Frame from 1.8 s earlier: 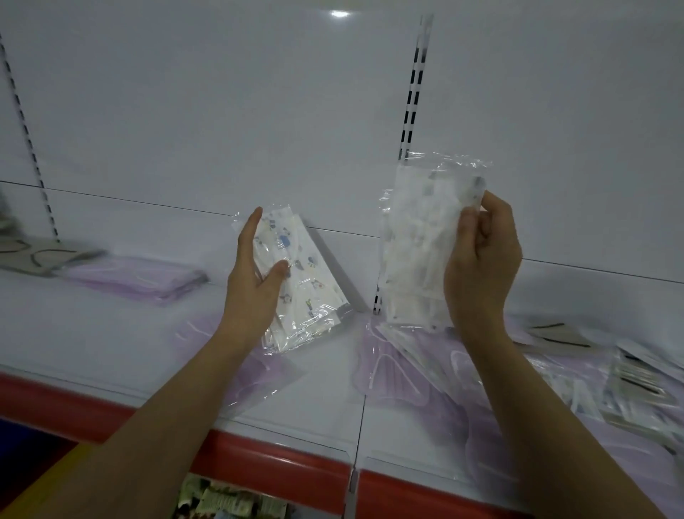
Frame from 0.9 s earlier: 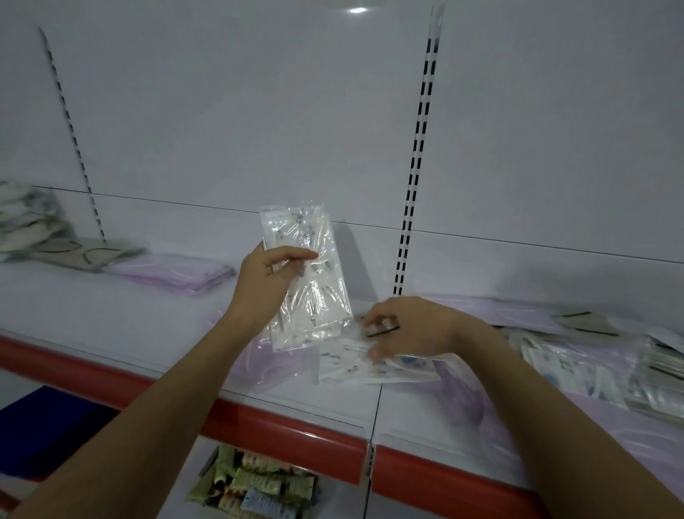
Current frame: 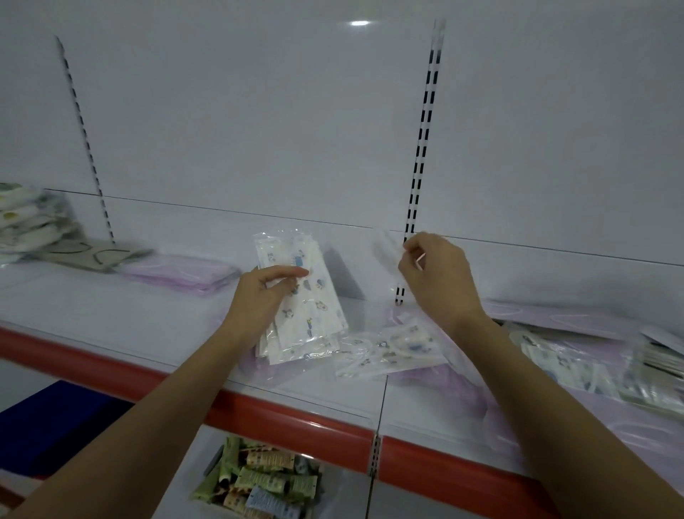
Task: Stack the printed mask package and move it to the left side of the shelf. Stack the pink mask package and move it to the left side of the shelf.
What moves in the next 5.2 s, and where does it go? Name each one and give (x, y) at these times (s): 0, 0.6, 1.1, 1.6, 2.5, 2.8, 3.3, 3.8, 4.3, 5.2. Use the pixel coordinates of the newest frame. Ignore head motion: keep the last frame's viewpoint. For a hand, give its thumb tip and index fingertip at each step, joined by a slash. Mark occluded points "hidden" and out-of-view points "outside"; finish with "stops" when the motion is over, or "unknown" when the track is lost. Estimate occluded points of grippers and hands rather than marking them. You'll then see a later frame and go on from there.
stack of printed mask packages: (301, 296) (284, 275) (281, 282) (299, 278) (330, 308) (314, 276) (280, 250) (256, 268) (269, 282) (262, 281)
printed mask package: (391, 351) (391, 351) (388, 283) hidden hidden hidden hidden hidden hidden hidden
bundle of pink mask packages: (276, 366) (276, 366) (276, 366) (276, 366) (276, 366) (276, 366) (276, 366) (276, 366) (276, 366) (330, 359)
left hand: (293, 278)/(306, 272) (286, 264)/(272, 225) (285, 269)/(284, 227) (313, 265)/(299, 214) (351, 280)/(330, 252) (329, 250)/(313, 237) (271, 263)/(274, 282) (253, 291)/(260, 255) (255, 292)/(268, 270) (306, 329)/(310, 305)
right hand: (410, 251)/(404, 253) (366, 305)/(360, 299) (403, 254)/(400, 258) (323, 245)/(347, 233) (356, 251)/(356, 252) (342, 248)/(337, 262) (315, 268)/(319, 268) (291, 274)/(296, 274) (301, 270)/(318, 276) (335, 363)/(339, 338)

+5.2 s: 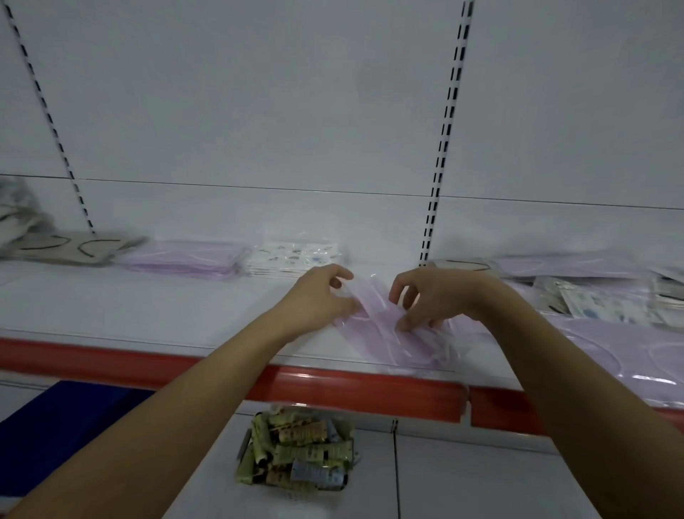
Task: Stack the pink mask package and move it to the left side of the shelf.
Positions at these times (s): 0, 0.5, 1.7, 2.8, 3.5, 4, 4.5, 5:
bundle of pink mask packages: (390, 326) (398, 309) (514, 262) (419, 254) (447, 270) (464, 262) (562, 227) (456, 223)
left hand: (360, 300)/(354, 276) (372, 282)/(378, 234) (500, 254)/(472, 184) (378, 249)/(409, 233) (408, 252)/(405, 261) (425, 254)/(452, 231) (557, 217)/(530, 204) (415, 217)/(398, 162)
right hand: (396, 329)/(390, 306) (391, 312)/(404, 267) (584, 305)/(605, 307) (474, 334)/(466, 322) (451, 284)/(433, 286) (516, 277)/(519, 278) (555, 178)/(560, 184) (498, 286)/(511, 283)

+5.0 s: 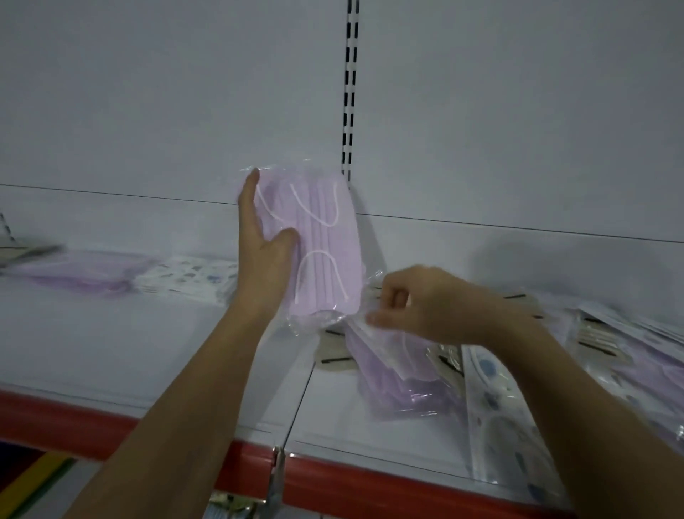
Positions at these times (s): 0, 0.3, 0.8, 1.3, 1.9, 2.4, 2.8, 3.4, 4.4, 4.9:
bundle of pink mask packages: (310, 246) (303, 245) (331, 268) (321, 258) (322, 269) (340, 252) (346, 271) (313, 257) (297, 281) (288, 293)
left hand: (289, 236)/(263, 173) (278, 238)/(302, 212) (348, 226)/(335, 267) (309, 238)/(333, 226) (310, 251)/(339, 253) (342, 238)/(327, 215) (364, 251)/(334, 213) (329, 247)/(319, 230) (313, 270)/(299, 263) (298, 277)/(292, 262)
right hand: (366, 323)/(389, 319) (403, 326)/(406, 332) (337, 285)/(338, 289) (394, 329)/(397, 329) (435, 238)/(439, 248) (385, 236)/(400, 213) (352, 299)/(361, 256) (343, 304)/(358, 286) (407, 316)/(378, 315) (363, 381)/(379, 376)

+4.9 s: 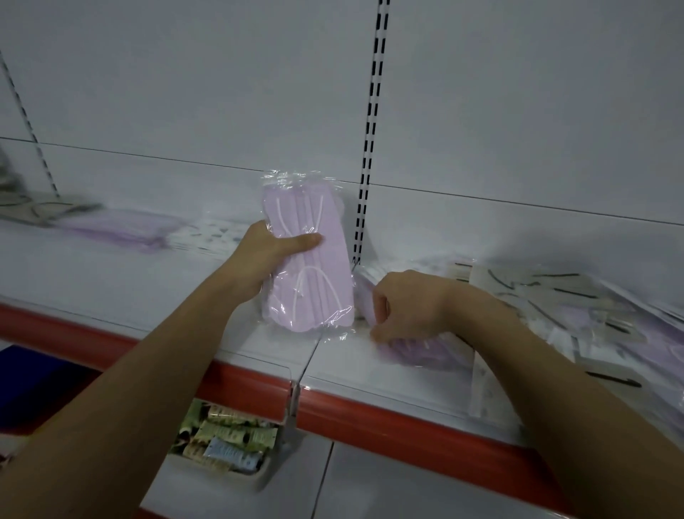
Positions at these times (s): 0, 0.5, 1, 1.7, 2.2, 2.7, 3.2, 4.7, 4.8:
stack of printed mask packages: (208, 238) (208, 238) (208, 238) (208, 238) (208, 238) (208, 238) (208, 238) (232, 240) (242, 242)
bundle of pink mask packages: (308, 255) (316, 266) (334, 239) (343, 237) (283, 206) (181, 212) (85, 196) (94, 205) (94, 205)
left hand: (318, 240)/(313, 227) (329, 244)/(328, 241) (337, 223)/(330, 206) (354, 227)/(327, 191) (274, 170)/(270, 185) (133, 202)/(115, 179) (71, 192)/(75, 189) (185, 232)/(188, 229) (192, 236)/(186, 239)
right hand: (373, 337)/(388, 335) (388, 221)/(390, 226) (365, 213)/(393, 185) (337, 243)/(347, 211) (331, 242)/(324, 227) (238, 215)/(251, 214) (151, 200)/(159, 177) (241, 229)/(253, 238) (252, 232)/(261, 239)

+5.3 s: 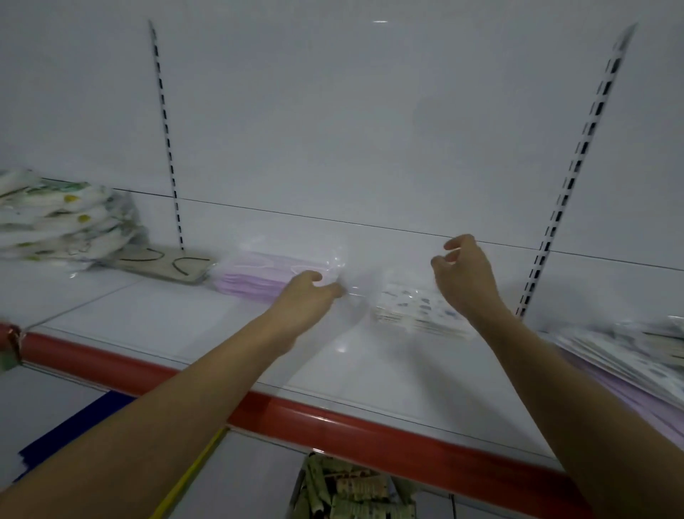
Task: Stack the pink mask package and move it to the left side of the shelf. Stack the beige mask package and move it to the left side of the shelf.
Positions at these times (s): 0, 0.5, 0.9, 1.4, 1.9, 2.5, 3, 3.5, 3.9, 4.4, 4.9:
bundle of pink mask packages: (276, 269) (275, 271) (301, 273) (316, 277) stops
stack of pink mask packages: (265, 286) (279, 292) (302, 297) (312, 297) stops
stack of beige mask packages: hidden hidden hidden hidden hidden (575, 395) (603, 262) (681, 331) (662, 347) (623, 320) outside
left hand: (344, 288)/(321, 275) (241, 270)/(220, 260) (268, 273)/(264, 279) (272, 251)/(268, 241) (532, 316)/(532, 321) (601, 391)/(560, 376) (584, 262)/(567, 251) (659, 352)/(674, 310) (683, 310)/(665, 311) (621, 291)/(617, 290) (669, 273)/(665, 259)
right hand: (437, 256)/(445, 247) (302, 271)/(334, 275) (332, 298)/(343, 290) (353, 260)/(361, 267) (585, 260)/(601, 301) (668, 413)/(632, 363) (682, 365)/(662, 365) outside outside outside outside

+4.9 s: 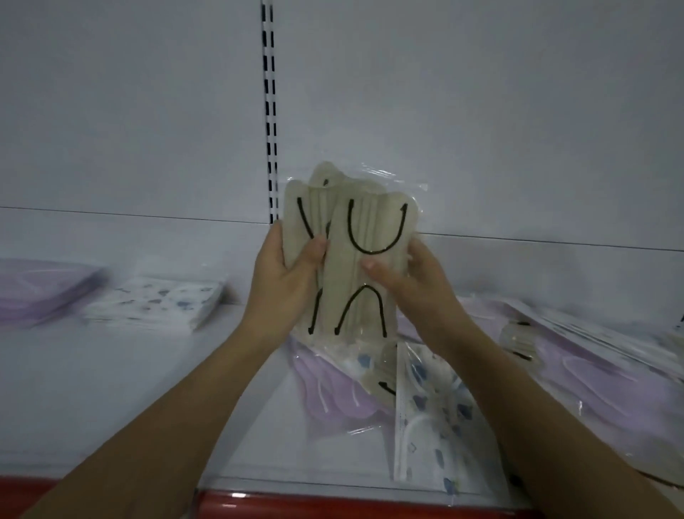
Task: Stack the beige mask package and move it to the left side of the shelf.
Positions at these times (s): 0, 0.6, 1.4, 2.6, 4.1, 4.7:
stack of beige mask packages: (347, 259) (338, 272) (302, 244) (417, 376) (480, 341) (454, 285)
printed mask package: (438, 417) (438, 417) (310, 348) (276, 366) stops
left hand: (322, 237)/(318, 223) (345, 295)/(334, 251) (329, 244)/(292, 208) (416, 356)/(383, 273) (496, 360)/(434, 269) (464, 286)/(450, 267)
right hand: (364, 259)/(371, 241) (340, 310)/(347, 276) (383, 283)/(384, 287) (540, 427)/(536, 430) (494, 365)/(474, 318) (525, 372)/(526, 354)

